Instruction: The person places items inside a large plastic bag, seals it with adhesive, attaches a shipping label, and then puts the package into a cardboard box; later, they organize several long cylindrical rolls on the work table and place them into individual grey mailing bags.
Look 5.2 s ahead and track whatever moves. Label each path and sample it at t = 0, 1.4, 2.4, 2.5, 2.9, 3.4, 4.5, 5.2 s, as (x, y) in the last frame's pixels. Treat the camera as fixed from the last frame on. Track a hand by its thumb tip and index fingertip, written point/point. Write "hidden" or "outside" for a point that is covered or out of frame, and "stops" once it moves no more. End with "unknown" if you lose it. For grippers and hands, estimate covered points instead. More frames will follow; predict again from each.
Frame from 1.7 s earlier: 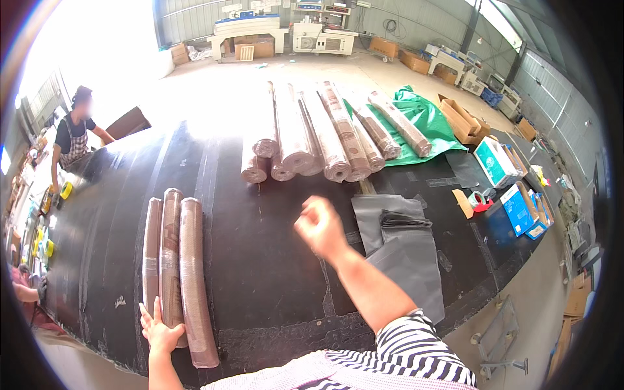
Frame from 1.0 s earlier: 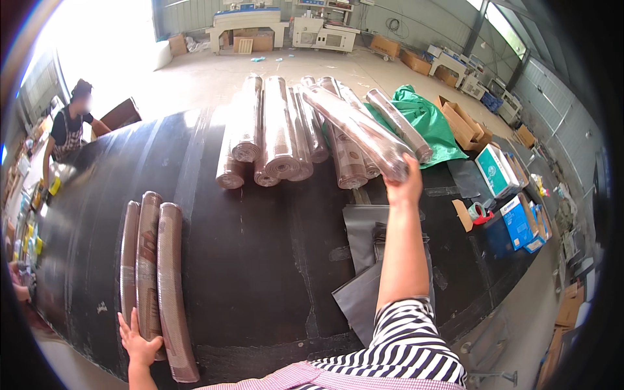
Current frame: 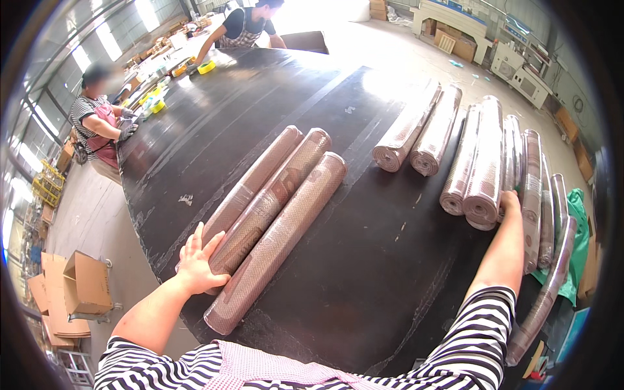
plastic-wrapped brown roll: (511, 161) (318, 257) (306, 246) stops
plastic-wrapped brown roll: hidden (557, 183) (557, 183) (557, 183) (557, 183) (514, 160) (403, 343) (309, 296)
plastic-wrapped brown roll: (531, 200) (531, 200) (534, 218) (535, 229) (548, 258) (549, 263) stops
left hand: (224, 281)/(221, 235) (238, 272)/(235, 226) (226, 270)/(226, 225) (223, 272)/(223, 227) (222, 270)/(222, 227) (222, 276)/(218, 230) (239, 272)/(236, 225) (217, 276)/(219, 232)
right hand: (499, 191)/(511, 195) (291, 298)/(333, 267) (525, 260)/(538, 250) (529, 280)/(530, 268) (564, 283)/(578, 279) (511, 184)/(524, 171) (366, 381)/(396, 336) (398, 334)/(428, 329)

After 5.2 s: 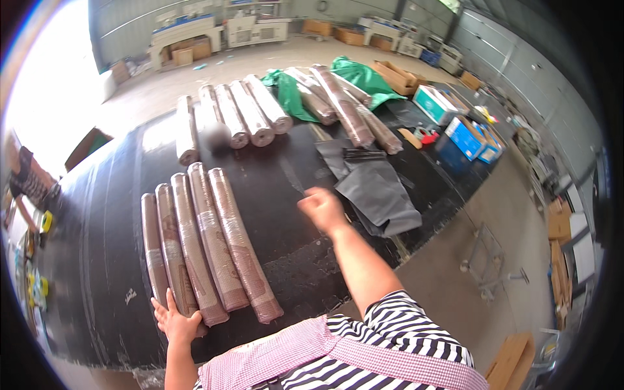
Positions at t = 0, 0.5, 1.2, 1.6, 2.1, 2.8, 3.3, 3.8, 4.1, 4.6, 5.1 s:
plastic-wrapped brown roll: (153, 253) (153, 253) (153, 253) (153, 253) (153, 253) (153, 253) (153, 253) (153, 253) (153, 253) (153, 253) (166, 256)
stack of grey mailing bags: (375, 187) (369, 191) (354, 204) (338, 236) (101, 220) (115, 269) (112, 271) (108, 268) (67, 290) (115, 284) (95, 308)
left hand: (198, 318)/(165, 290) (193, 318)/(161, 289) (340, 213)/(337, 223) (323, 240)/(321, 237) (67, 242)/(76, 222) (124, 298)/(105, 288) (125, 304)/(106, 293) (124, 298)/(104, 286) (100, 299)/(107, 295) (115, 237)/(109, 230) (156, 365)/(154, 352)
right hand: (303, 205)/(313, 189) (388, 204)/(409, 194) (374, 211)/(368, 211) (372, 232)/(361, 224) (120, 198)/(125, 180) (118, 251)/(116, 234) (107, 245)/(112, 228) (103, 236)/(103, 236) (116, 310)/(101, 303) (153, 361)/(141, 350) (166, 301)/(175, 280)

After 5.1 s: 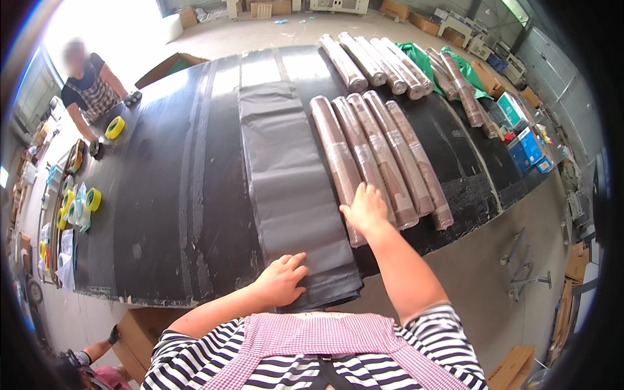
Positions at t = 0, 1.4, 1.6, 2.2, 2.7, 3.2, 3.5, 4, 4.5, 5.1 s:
plastic-wrapped brown roll: (338, 164) (352, 318) (358, 311) (310, 280) (304, 269) (307, 281) hidden hidden hidden hidden
stack of grey mailing bags: (294, 195) (268, 153) stops
grey mailing bag: hidden (291, 189) (291, 179) (290, 169) (289, 177) (289, 191) (297, 238) (300, 213) (302, 232) (299, 232)
left hand: (301, 289)/(303, 271) (284, 258)/(285, 255) (288, 252)/(288, 249) (272, 214)/(265, 206) (263, 208)/(258, 201) (277, 237)/(272, 238) (292, 323)/(292, 320) (285, 304)/(275, 292) (344, 325)/(344, 320) (222, 346)/(218, 340)
right hand: (343, 206)/(363, 184) (386, 368)/(396, 336) (376, 358)/(384, 320) (313, 228)/(324, 199) (341, 263)/(343, 257) (327, 241)/(333, 239) (343, 326)/(341, 325) (349, 307)/(349, 309) (354, 317)/(353, 316) (369, 303)/(365, 298)

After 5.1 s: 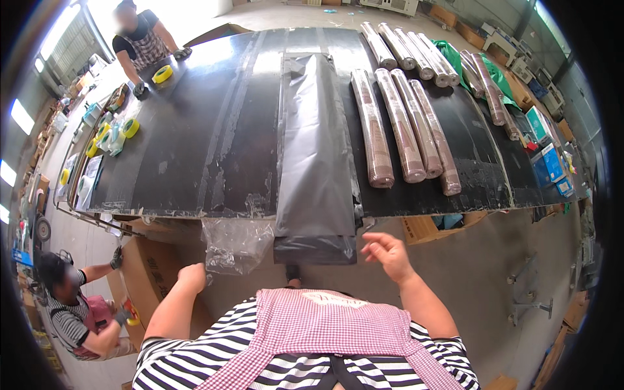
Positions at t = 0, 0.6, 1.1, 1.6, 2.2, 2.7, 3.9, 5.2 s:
plastic-wrapped brown roll: (372, 125) (372, 125) (372, 125) (372, 125) (372, 125) (372, 125) (347, 241) (314, 211)
grey mailing bag: (314, 161) (315, 157) (315, 134) (318, 136) (307, 126) (189, 130) (180, 143) (180, 143)
left hand: (216, 273)/(213, 267) (290, 196)/(292, 192) (293, 163)/(299, 170) (293, 138)/(286, 149) (318, 134)/(293, 124) (192, 154)/(176, 130) (302, 165)/(305, 161) (293, 141)/(292, 138)
right hand: (369, 246)/(365, 240) (351, 197)/(348, 195) (349, 158)/(342, 167) (345, 138)/(346, 148) (319, 135)/(321, 135) (333, 122)/(352, 99) (366, 311)/(380, 278) (332, 157)/(337, 156)

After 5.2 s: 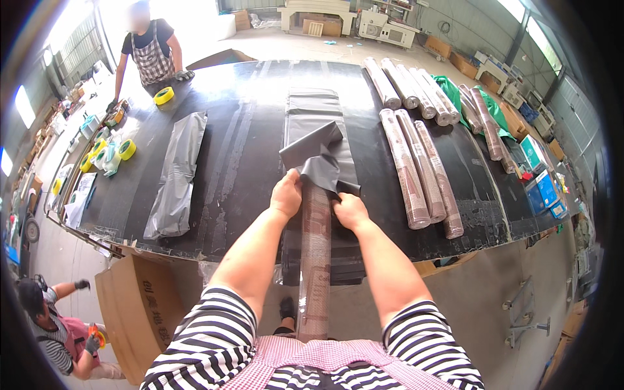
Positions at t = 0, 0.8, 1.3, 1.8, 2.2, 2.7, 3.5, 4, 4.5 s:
grey mailing bag: (318, 161) (324, 199) (326, 223) (321, 222) (321, 219) (326, 209) (326, 207) (323, 192) (319, 195)
left hand: (298, 185)/(297, 182) (293, 285)/(290, 276) (289, 310)/(285, 304) (319, 308)/(319, 307) (232, 296)/(236, 283) (291, 262)/(290, 253) (289, 244)/(297, 240) (302, 246)/(311, 238) (291, 193)/(294, 194)
right hand: (336, 202)/(341, 201) (344, 309)/(339, 310) (347, 323)/(347, 324) (349, 319)/(347, 321) (375, 282)/(376, 275) (364, 264)/(363, 262) (361, 261)/(359, 259) (347, 242)/(338, 241) (350, 195)/(352, 203)

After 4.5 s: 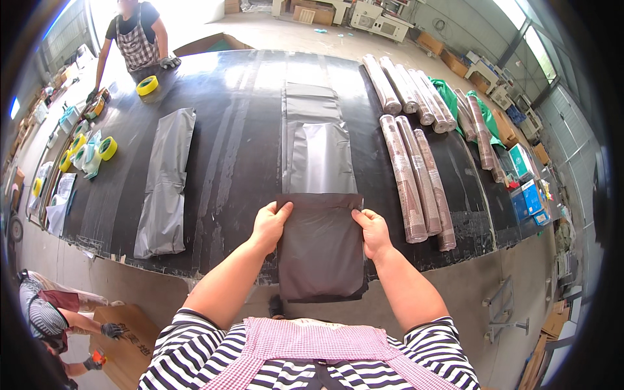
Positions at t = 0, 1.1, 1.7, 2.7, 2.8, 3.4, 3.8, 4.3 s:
plastic-wrapped brown roll: (403, 176) (403, 176) (398, 188) (364, 312) (367, 310) (319, 267) (320, 331) hidden
grey mailing bag: (322, 210) (213, 159) (198, 184) stops
grey mailing bag: hidden (329, 207) (326, 216) (342, 227) (342, 225) (320, 179) (325, 241) (333, 221)
left hand: (293, 206)/(295, 207) (214, 194)/(204, 159) (307, 234)/(315, 227) (331, 244)/(331, 242) (331, 242)/(332, 239) (303, 197)/(307, 191) (302, 317)/(305, 317) (324, 323)/(325, 318)
right hand: (353, 211)/(355, 219) (257, 182)/(260, 163) (397, 230)/(412, 216) (379, 376)/(389, 348) (378, 373)/(386, 344) (337, 209)/(344, 204) (344, 330)/(336, 319) (327, 336)/(320, 329)

